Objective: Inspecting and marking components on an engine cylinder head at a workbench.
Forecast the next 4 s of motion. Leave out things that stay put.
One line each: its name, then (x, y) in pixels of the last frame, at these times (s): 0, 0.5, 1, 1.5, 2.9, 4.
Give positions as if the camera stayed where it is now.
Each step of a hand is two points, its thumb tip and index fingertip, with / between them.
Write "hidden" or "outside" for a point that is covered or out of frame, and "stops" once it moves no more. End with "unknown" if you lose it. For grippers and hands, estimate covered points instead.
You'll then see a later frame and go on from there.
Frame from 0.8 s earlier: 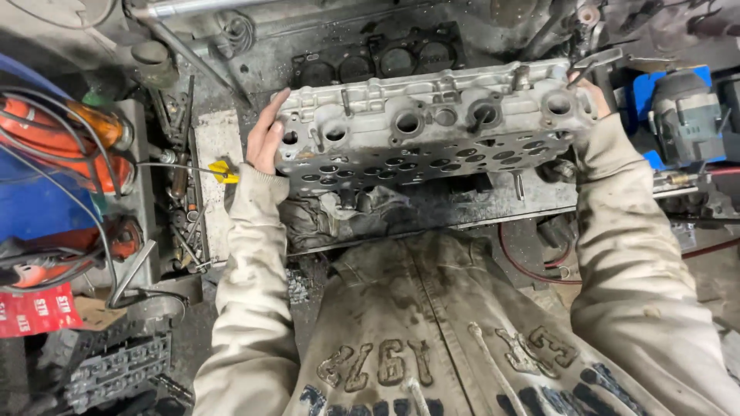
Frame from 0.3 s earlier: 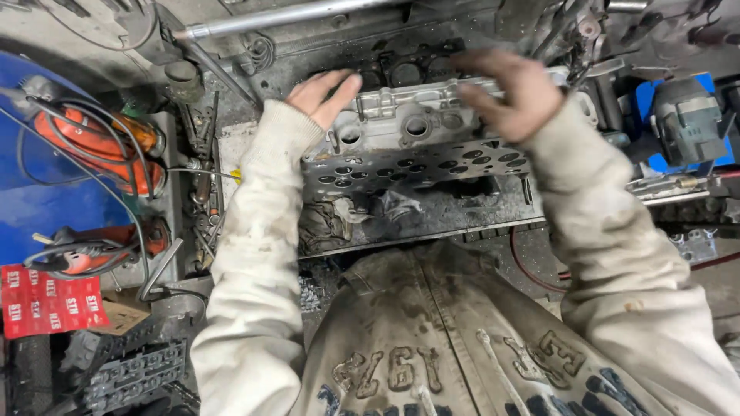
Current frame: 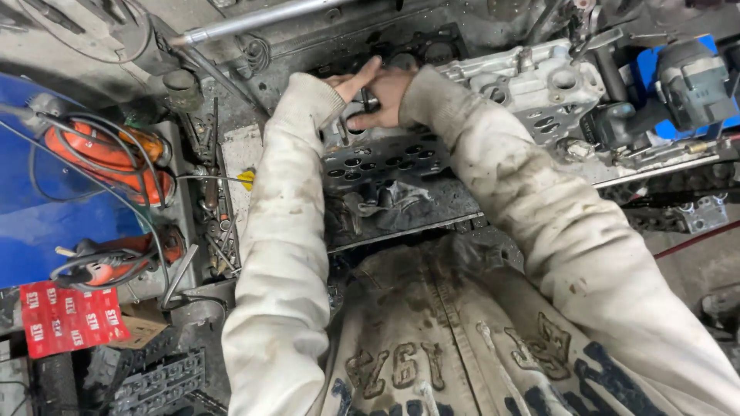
left hand: (371, 75)/(360, 71) (384, 74)/(350, 76) (390, 81)/(351, 81) (380, 87)/(350, 89) (336, 101)/(323, 105) (266, 309)/(242, 304)
right hand: (352, 127)/(355, 82) (347, 121)/(353, 93) (347, 120)/(356, 96) (386, 93)/(383, 87) (325, 95)/(339, 107) unknown

